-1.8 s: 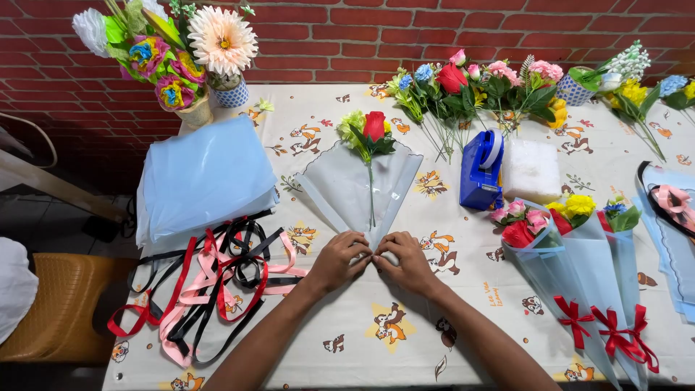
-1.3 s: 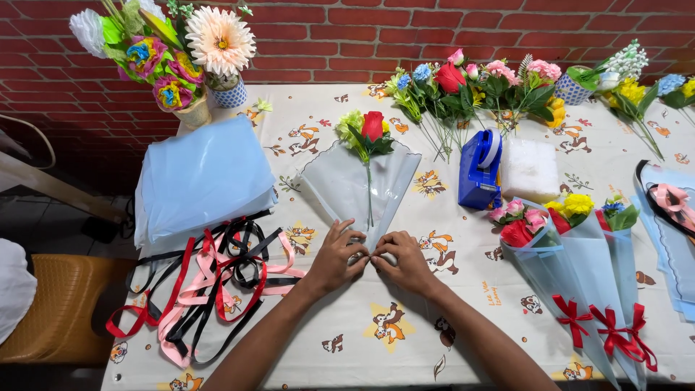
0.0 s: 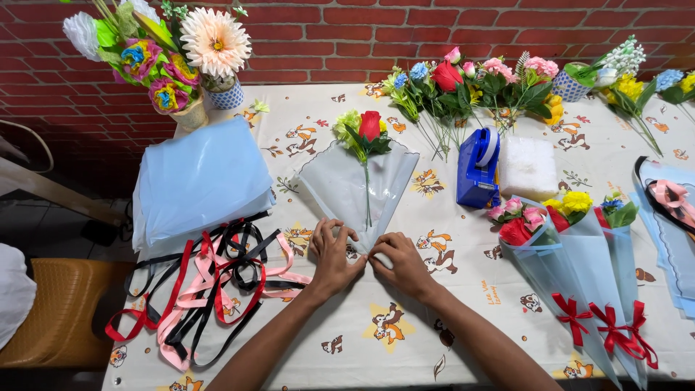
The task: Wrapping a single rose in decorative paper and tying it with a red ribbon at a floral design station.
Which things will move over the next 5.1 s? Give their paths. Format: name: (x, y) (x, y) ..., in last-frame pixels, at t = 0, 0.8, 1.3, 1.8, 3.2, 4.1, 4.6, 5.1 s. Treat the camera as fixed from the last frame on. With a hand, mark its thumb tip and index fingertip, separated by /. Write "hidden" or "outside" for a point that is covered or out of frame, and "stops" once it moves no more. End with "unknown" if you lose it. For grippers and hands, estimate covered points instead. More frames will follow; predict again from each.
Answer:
left hand: (365, 258)/(353, 243) (359, 256)/(360, 254) (367, 264)/(371, 256) (369, 268)/(370, 255) (341, 205)/(318, 177) (340, 206)/(312, 177) stops

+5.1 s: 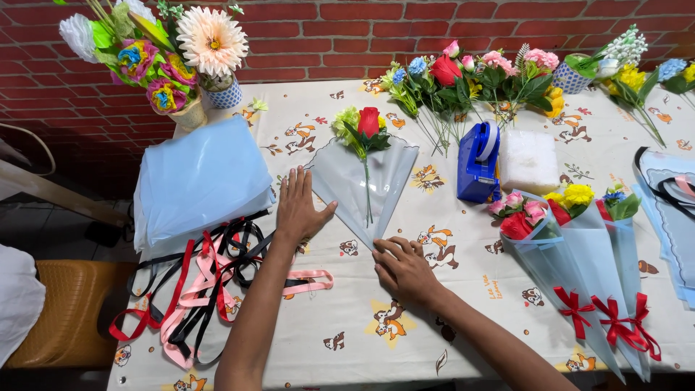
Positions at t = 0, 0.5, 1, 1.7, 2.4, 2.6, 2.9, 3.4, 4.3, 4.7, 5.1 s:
right hand: (376, 265)/(375, 260) (375, 269)/(375, 267) (379, 268)/(375, 268) (379, 276)/(376, 267) (388, 257)/(376, 251) (378, 254)/(370, 248) (381, 253)/(373, 252) (384, 250)/(374, 253) (485, 175)/(489, 178) (485, 175)/(486, 174) (471, 183)/(475, 188)

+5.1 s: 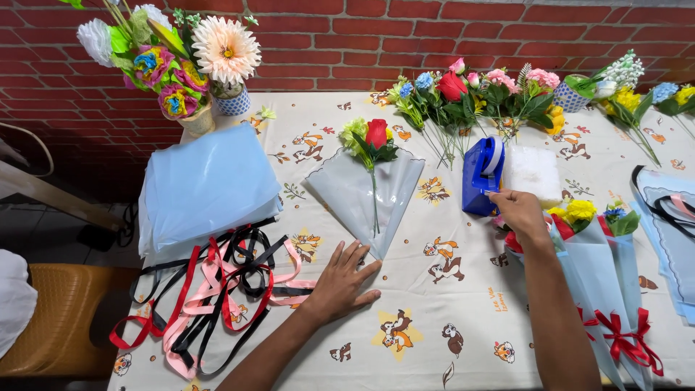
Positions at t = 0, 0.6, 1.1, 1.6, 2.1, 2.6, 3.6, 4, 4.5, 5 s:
small piece of clear tape: (489, 190) (491, 195) (448, 214) (368, 230) (371, 231) (365, 232) hidden hidden hidden hidden
right hand: (482, 196)/(485, 200) (486, 205)/(484, 206) (453, 218)/(443, 213) (385, 246)/(369, 230) (379, 248)/(375, 239) (380, 251)/(371, 240) (380, 250)/(385, 236) (388, 239)/(390, 237) (380, 255)/(375, 252) (385, 251)/(384, 253)

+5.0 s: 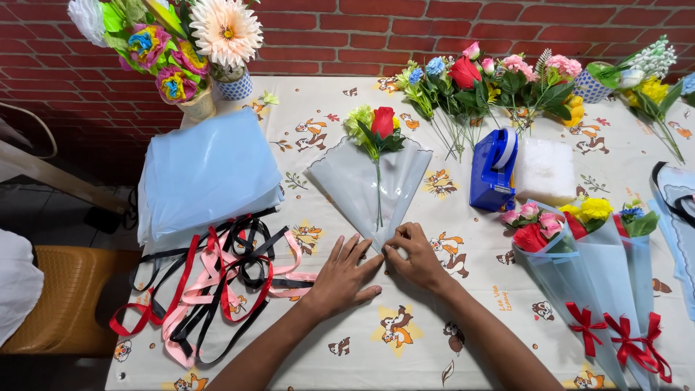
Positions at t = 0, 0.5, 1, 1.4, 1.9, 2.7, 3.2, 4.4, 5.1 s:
left hand: (381, 287)/(384, 256) (381, 288)/(383, 257) (381, 288)/(383, 257) (381, 289)/(384, 258) (381, 291)/(383, 259) (347, 207)/(333, 184) (346, 200)/(325, 169) stops
right hand: (387, 248)/(386, 249) (386, 243)/(385, 244) (386, 248)/(386, 248) (385, 243)/(382, 243) (393, 256)/(385, 258) (390, 261)/(388, 267) (392, 261)/(389, 268) (513, 194)/(517, 188) (501, 188)/(503, 184)

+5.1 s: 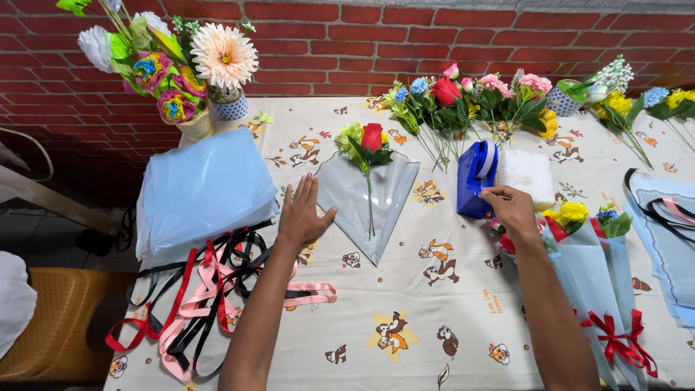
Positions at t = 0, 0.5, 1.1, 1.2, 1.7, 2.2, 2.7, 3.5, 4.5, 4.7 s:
small piece of clear tape: (483, 191) (481, 194) (487, 197) (486, 197) (392, 205) (318, 169) (314, 174) hidden hidden hidden
right hand: (483, 193)/(485, 190) (480, 195)/(481, 198) (484, 209)/(482, 210) (483, 209)/(481, 206) (398, 210)/(393, 205) (327, 183)/(320, 170) (327, 191)/(318, 179) (318, 188)/(334, 169) (319, 193)/(336, 169) (324, 189)/(338, 168)

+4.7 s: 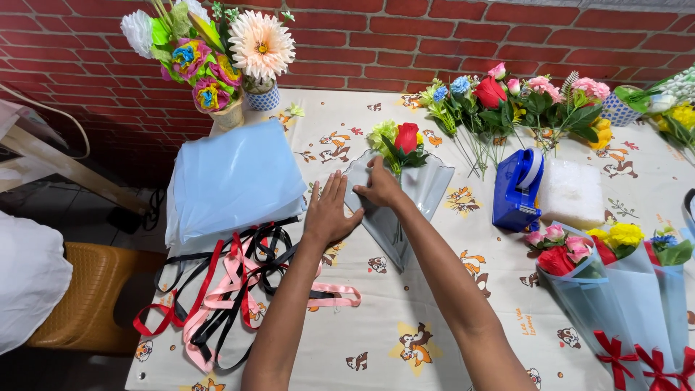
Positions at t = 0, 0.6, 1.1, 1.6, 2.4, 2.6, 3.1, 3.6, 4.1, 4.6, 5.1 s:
translucent pale blue wrapping sheet with scalloped edge: (389, 214) (389, 215) (395, 206) (394, 205) (397, 208) (397, 209) (391, 208) (396, 190) (386, 197) stops
left hand: (363, 211)/(346, 177) (365, 210)/(347, 177) (367, 207)/(360, 181) (372, 206)/(377, 196) (406, 181)/(420, 152) (407, 181)/(418, 152) (400, 180)/(409, 152) (391, 201)/(397, 192) (405, 280)/(408, 267) (404, 288)/(406, 264) (399, 282)/(401, 268)
right hand: (354, 189)/(369, 168) (368, 186)/(371, 173) (442, 207)/(447, 201) (432, 213)/(452, 195) (428, 215)/(445, 193) (418, 221)/(431, 196) (402, 238)/(407, 208) (394, 242)/(399, 210) (394, 242)/(399, 210) (398, 240)/(399, 210) (399, 236)/(399, 209)

